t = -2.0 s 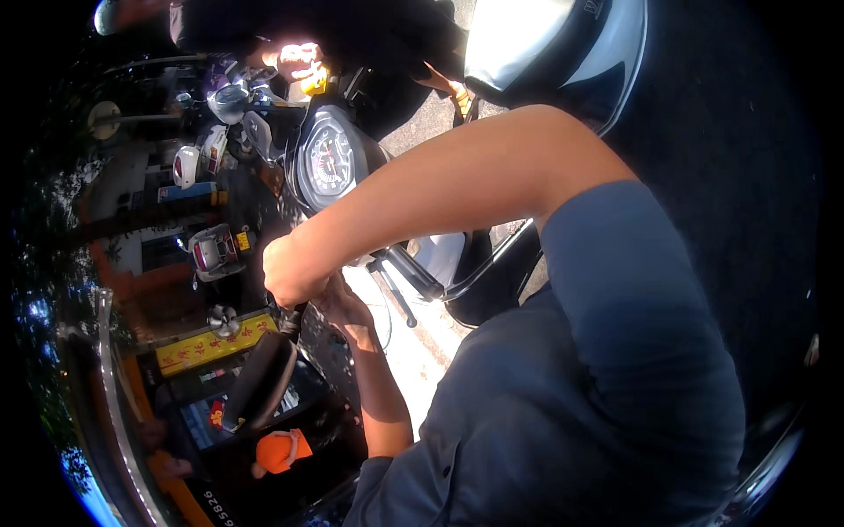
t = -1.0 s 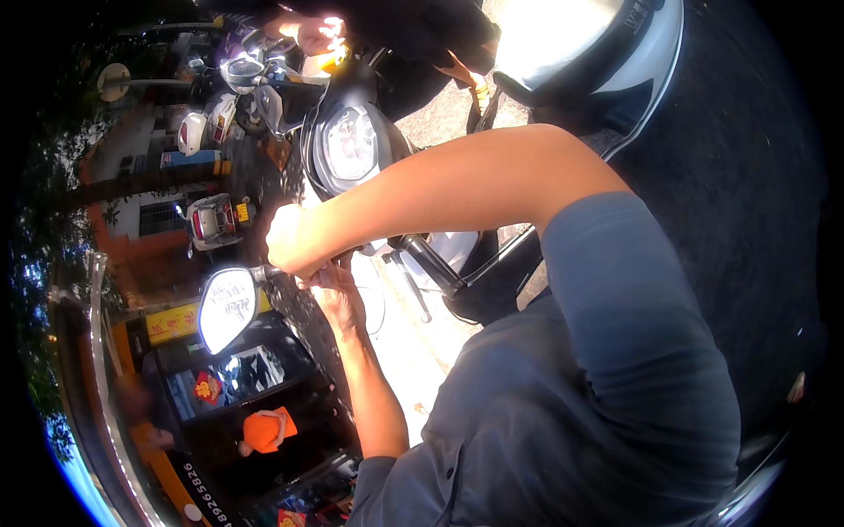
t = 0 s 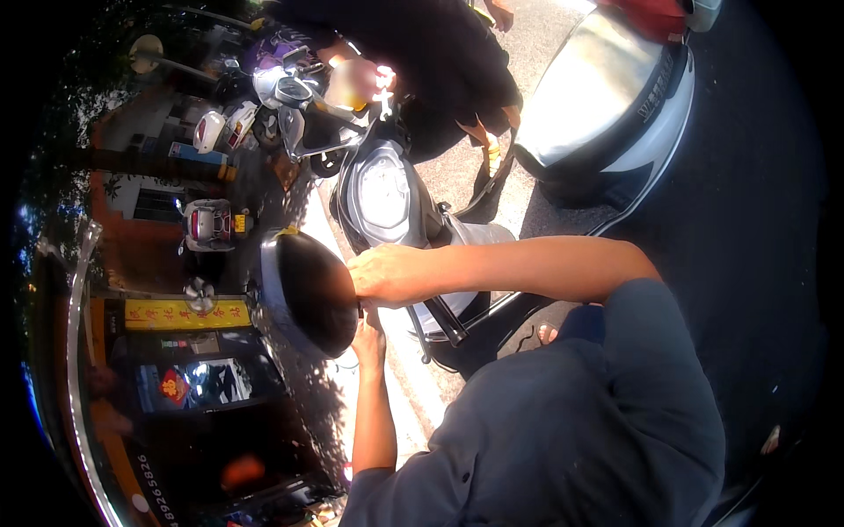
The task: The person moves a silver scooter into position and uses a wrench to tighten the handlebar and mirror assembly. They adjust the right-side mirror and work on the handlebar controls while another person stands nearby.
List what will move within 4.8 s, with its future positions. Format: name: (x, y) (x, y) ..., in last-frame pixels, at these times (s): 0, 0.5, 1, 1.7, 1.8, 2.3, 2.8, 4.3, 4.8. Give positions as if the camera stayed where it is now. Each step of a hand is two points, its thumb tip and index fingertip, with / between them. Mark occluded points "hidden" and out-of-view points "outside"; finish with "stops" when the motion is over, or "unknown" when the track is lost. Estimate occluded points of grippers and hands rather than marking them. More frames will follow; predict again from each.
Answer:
black rear-view mirror: (309, 292) (464, 328) (354, 293) (324, 308) (322, 313) (327, 341) (278, 292) (293, 343) (284, 217)
left hand: (368, 298)/(369, 297) (416, 289)/(414, 279) (388, 252)/(385, 242) (365, 269)/(374, 245) (362, 273)/(372, 249) (366, 291)/(379, 257) (341, 280)/(371, 254) (352, 268)/(370, 248) (348, 215)/(373, 208)
right hand: (363, 302)/(351, 295) (390, 306)/(380, 306) (372, 286)/(360, 288) (350, 294)/(335, 284) (351, 298)/(339, 286) (321, 316)/(330, 323) (286, 272)/(291, 267) (332, 339)/(313, 368) (252, 179)/(249, 189)

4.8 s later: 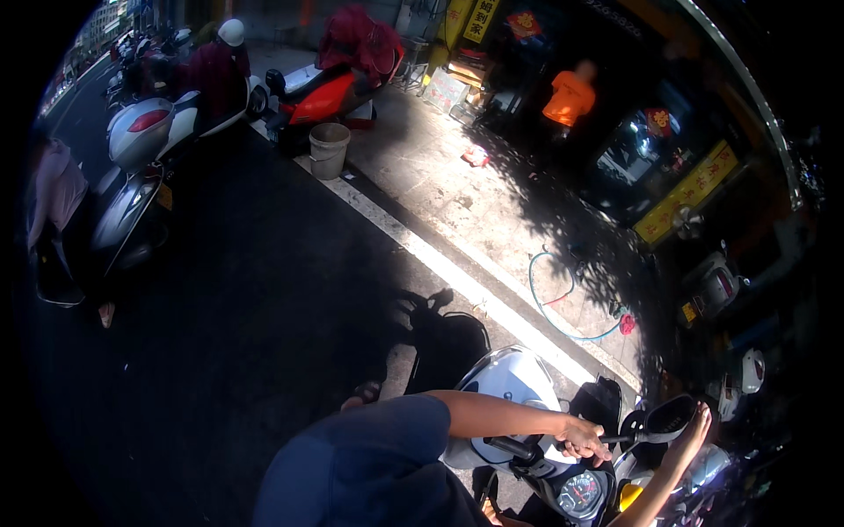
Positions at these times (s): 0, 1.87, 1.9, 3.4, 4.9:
black rear-view mirror: (667, 419) (498, 400) (499, 399) (524, 354) (535, 374)
silver open-end wrench: hidden outside outside outside (570, 506)
left hand: (612, 455)/(593, 463) (582, 430)/(567, 433) (582, 434)/(565, 434) (558, 434)/(562, 426) (554, 423)/(564, 420)
right hand: (707, 416)/(706, 402) (511, 474)/(516, 479) (512, 475)/(516, 480) (556, 516)/(558, 516) (550, 474)/(569, 468)

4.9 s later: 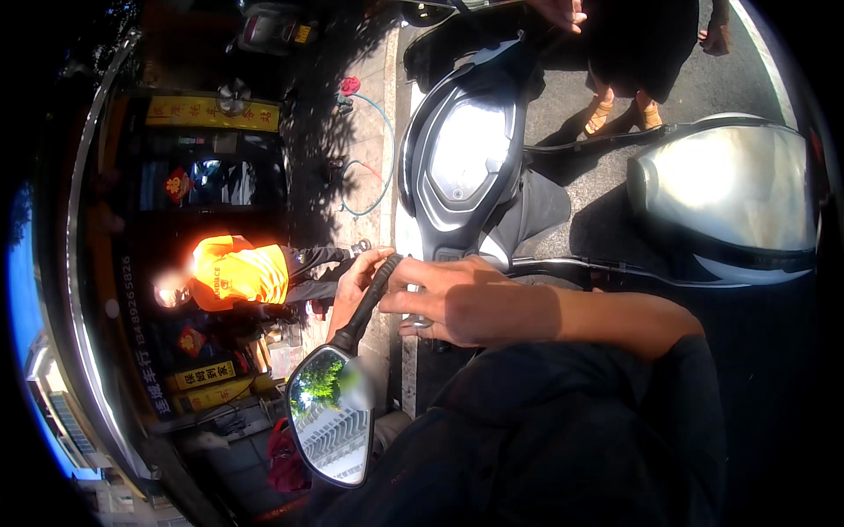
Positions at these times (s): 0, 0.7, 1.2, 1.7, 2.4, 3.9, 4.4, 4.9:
black rear-view mirror: (330, 414) (349, 365) (285, 276) (279, 181) (439, 295) (410, 363) (358, 332) (365, 349)
silver open-end wrench: (419, 320) (343, 347) (341, 293) (342, 235) hidden hidden hidden hidden
left hand: (393, 277)/(391, 250) (382, 271)/(382, 247) (384, 260)/(395, 238) (359, 226)/(395, 230) (423, 243)/(422, 229) (436, 268)/(441, 253) (419, 288)/(429, 268) (408, 285)/(415, 259)
right hand: (411, 333)/(391, 308) (367, 321)/(355, 300) (328, 274)/(328, 248) (306, 189)/(323, 206) (409, 321)/(386, 282) (407, 304)/(371, 290) (373, 289)/(354, 280) (371, 315)/(345, 292)

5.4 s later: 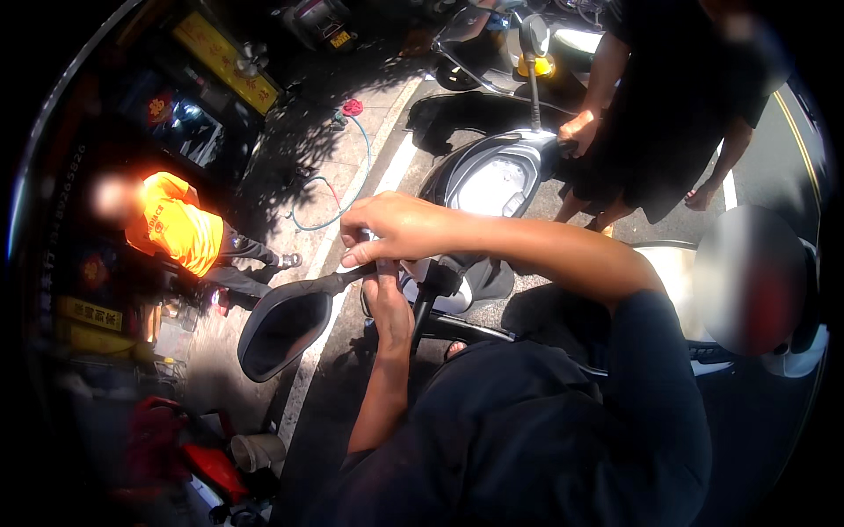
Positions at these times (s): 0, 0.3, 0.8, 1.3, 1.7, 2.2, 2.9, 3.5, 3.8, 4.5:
black rear-view mirror: (285, 329) (283, 341) (291, 345) (286, 346) (283, 332) (283, 340) (268, 332) (266, 317) (269, 318) (284, 330)
silver open-end wrench: hidden (475, 226) (461, 241) (396, 269) (403, 279) (496, 250) (453, 295) (440, 249) (412, 283) (428, 260)
left hand: (380, 257)/(384, 237) (364, 237)/(388, 248) (336, 245)/(370, 254) (316, 259)/(352, 263) (343, 245)/(367, 261) (439, 264)/(423, 260) (402, 250)/(401, 245) (409, 240)/(401, 238) stops
right hand: (349, 266)/(355, 238) (468, 191)/(457, 211) (447, 244)/(442, 247) (391, 274)/(388, 269) (390, 269)/(394, 257) (551, 224)/(527, 216) (463, 299)/(464, 298) (446, 258)/(442, 253) (409, 297)/(415, 280) (444, 267)/(432, 256)

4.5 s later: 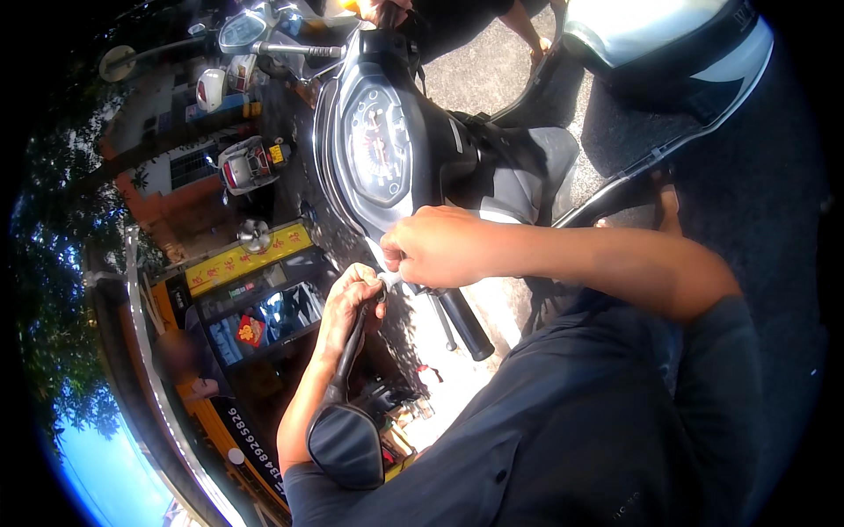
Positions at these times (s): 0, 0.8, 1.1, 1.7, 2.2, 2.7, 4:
black rear-view mirror: (346, 444) (348, 446) (347, 446) (360, 443) (402, 447) (404, 446) (476, 387)
silver open-end wrench: (398, 274) (406, 281) (396, 275) (421, 275) (445, 253) hidden (514, 323)
left hand: (374, 278)/(372, 282) (372, 279)/(372, 281) (373, 279)/(372, 281) (326, 352)/(355, 316) (311, 374)/(368, 375) (301, 382)/(363, 370) (361, 280)/(384, 257)
right hand: (414, 264)/(403, 263) (428, 278)/(412, 271) (417, 277)/(405, 273) (429, 279)/(442, 267) (440, 268)/(467, 256) (443, 265)/(467, 255) (512, 341)/(519, 324)

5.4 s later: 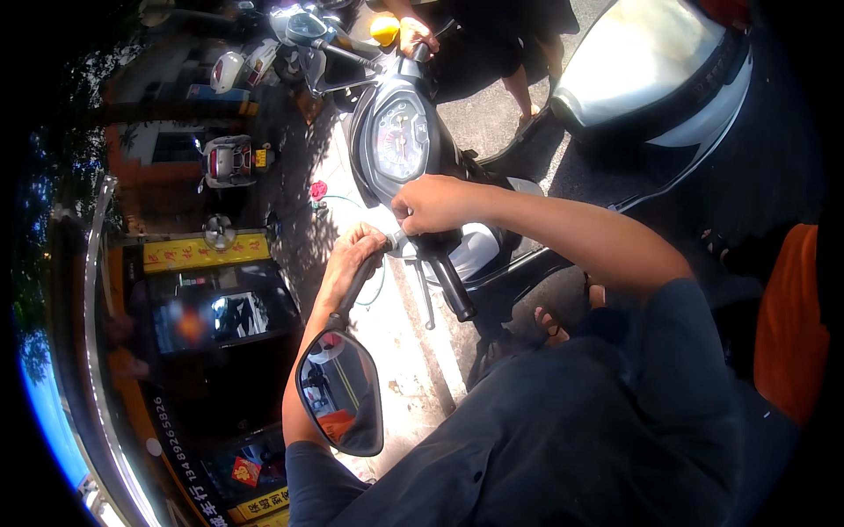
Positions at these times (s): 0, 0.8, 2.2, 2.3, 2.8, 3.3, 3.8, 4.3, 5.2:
black rear-view mirror: (339, 391) (379, 377) (394, 377) (378, 372) (347, 381) (335, 398) (337, 397) (380, 368) (381, 373)
silver open-end wrench: (401, 229) hidden (437, 248) (429, 253) (415, 224) (410, 220) (403, 230) (417, 222) (432, 218)
left hand: (381, 233)/(381, 240) (288, 308)/(369, 291) (286, 302)/(338, 309) (284, 301)/(332, 302) (398, 230)/(393, 238) (387, 235)/(381, 243) (381, 236)/(380, 245) (350, 272)/(379, 278) (356, 302)/(354, 295)
right hand: (413, 228)/(412, 222) (440, 222)/(454, 205) (431, 255)/(450, 252) (434, 253)/(451, 250) (422, 217)/(439, 215) (415, 214)/(429, 213) (413, 227)/(422, 225) (420, 222)/(438, 217) (426, 239)/(444, 201)

